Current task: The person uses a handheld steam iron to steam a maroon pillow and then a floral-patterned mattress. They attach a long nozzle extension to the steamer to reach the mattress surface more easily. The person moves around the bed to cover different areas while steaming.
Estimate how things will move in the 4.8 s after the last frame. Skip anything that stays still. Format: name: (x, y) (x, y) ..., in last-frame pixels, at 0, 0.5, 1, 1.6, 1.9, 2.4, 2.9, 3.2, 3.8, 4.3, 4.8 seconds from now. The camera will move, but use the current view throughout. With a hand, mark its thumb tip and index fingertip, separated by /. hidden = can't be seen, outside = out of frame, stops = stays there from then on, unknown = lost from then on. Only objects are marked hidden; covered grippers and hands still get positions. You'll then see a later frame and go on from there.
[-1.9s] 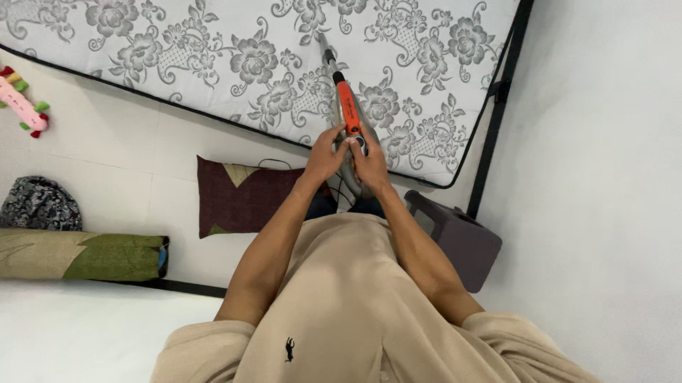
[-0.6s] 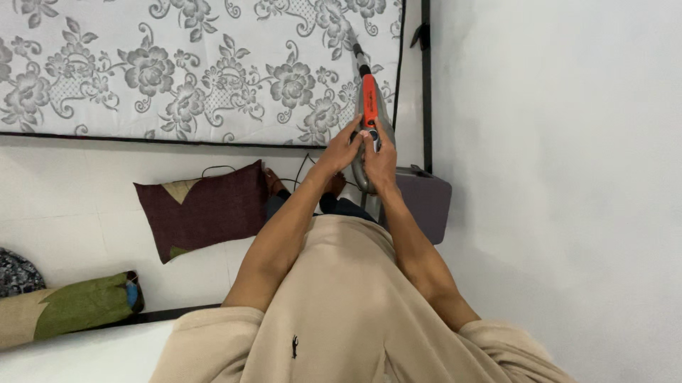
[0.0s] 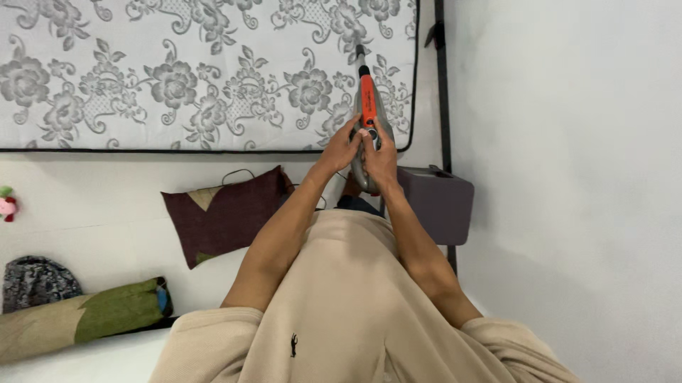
orange and grey handheld steamer with long nozzle: (369, 104) (296, 98) (215, 102) (166, 113) (150, 114) (130, 104) (127, 92) (118, 118) (76, 166) (86, 157) (172, 114)
left hand: (361, 133)/(358, 114) (298, 123)/(291, 106) (232, 128)/(223, 112) (187, 136)/(179, 124) (176, 137)/(165, 128) (157, 128)/(146, 121) (158, 118)/(145, 111) (149, 139)/(136, 133) (114, 178)/(103, 174) (125, 173)/(115, 166) (197, 143)/(188, 129)
right hand: (362, 132)/(374, 115) (290, 125)/(303, 108) (212, 130)/(224, 111) (172, 140)/(178, 118) (158, 142)/(162, 120) (145, 130)/(147, 110) (144, 119)/(146, 98) (135, 142)/(134, 121) (93, 186)/(89, 165) (100, 183)/(96, 160) (180, 148)/(185, 126)

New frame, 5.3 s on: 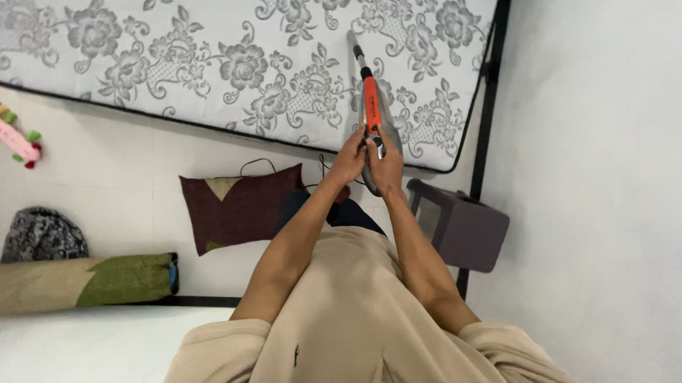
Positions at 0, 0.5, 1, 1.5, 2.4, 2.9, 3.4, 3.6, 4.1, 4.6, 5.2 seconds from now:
orange and grey handheld steamer with long nozzle: (373, 106) (394, 114) (388, 90) (289, 20) outside outside outside outside outside outside outside
left hand: (364, 145)/(362, 122) (363, 146)/(371, 132) (354, 126)/(364, 108) (263, 49)/(274, 40) outside outside outside outside outside outside outside
right hand: (368, 140)/(379, 123) (378, 132)/(388, 125) (364, 112)/(372, 108) (260, 34)/(266, 36) outside outside outside outside outside outside outside

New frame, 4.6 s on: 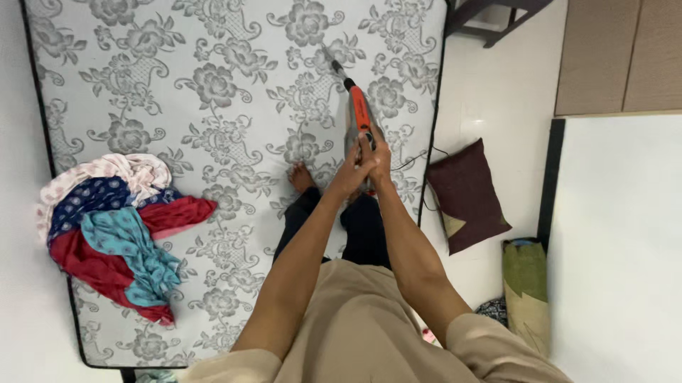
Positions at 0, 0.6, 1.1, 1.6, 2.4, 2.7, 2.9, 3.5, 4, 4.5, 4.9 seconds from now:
orange and grey handheld steamer with long nozzle: (360, 111) (413, 142) (381, 158) (338, 167) (319, 178) (337, 196) (343, 205) (386, 217) (371, 222) (348, 221) (312, 219)
left hand: (377, 165)/(359, 142) (421, 188)/(401, 164) (394, 201)/(375, 179) (353, 210)/(338, 186) (328, 230)/(309, 198) (343, 243)/(322, 211) (358, 257)/(339, 225) (395, 256)/(381, 234) (394, 270)/(364, 238) (366, 274)/(345, 234) (334, 270)/(310, 230)
right hand: (361, 138)/(371, 126) (408, 163)/(417, 151) (377, 176)/(387, 161) (334, 189)/(346, 171) (316, 202)/(326, 182) (336, 220)/(344, 198) (346, 226)/(353, 208) (385, 246)/(390, 228) (370, 250)/(375, 232) (342, 246)/(355, 224) (309, 244)/(315, 225)

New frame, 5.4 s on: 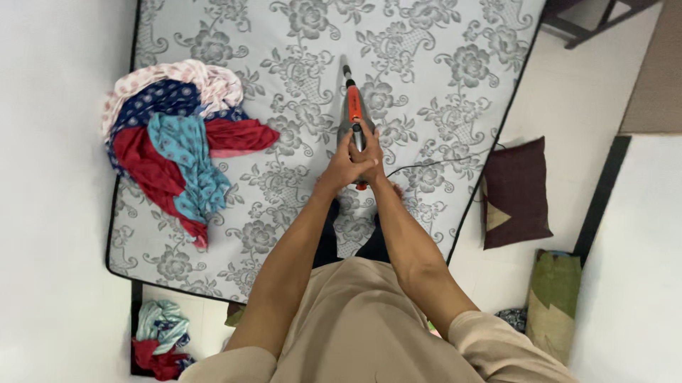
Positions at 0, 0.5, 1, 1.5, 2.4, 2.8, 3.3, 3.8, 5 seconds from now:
orange and grey handheld steamer with long nozzle: (354, 109) (330, 111) (380, 123) (453, 160) (462, 185) (472, 183) (475, 176) (476, 166) (492, 163)
left hand: (376, 163)/(351, 130) (353, 161)/(328, 129) (392, 178)/(375, 140) (446, 215)/(437, 174) (450, 214)/(445, 196) (454, 206)/(456, 193) (462, 194)/(466, 186) (465, 187)/(469, 179) (481, 182)/(471, 173)
right hand: (351, 144)/(358, 119) (329, 144)/(338, 120) (372, 154)/(385, 134) (429, 187)/(449, 171) (443, 206)/(461, 195) (459, 202)/(472, 192) (465, 191)/(480, 182) (470, 185)/(479, 176) (484, 184)/(495, 175)

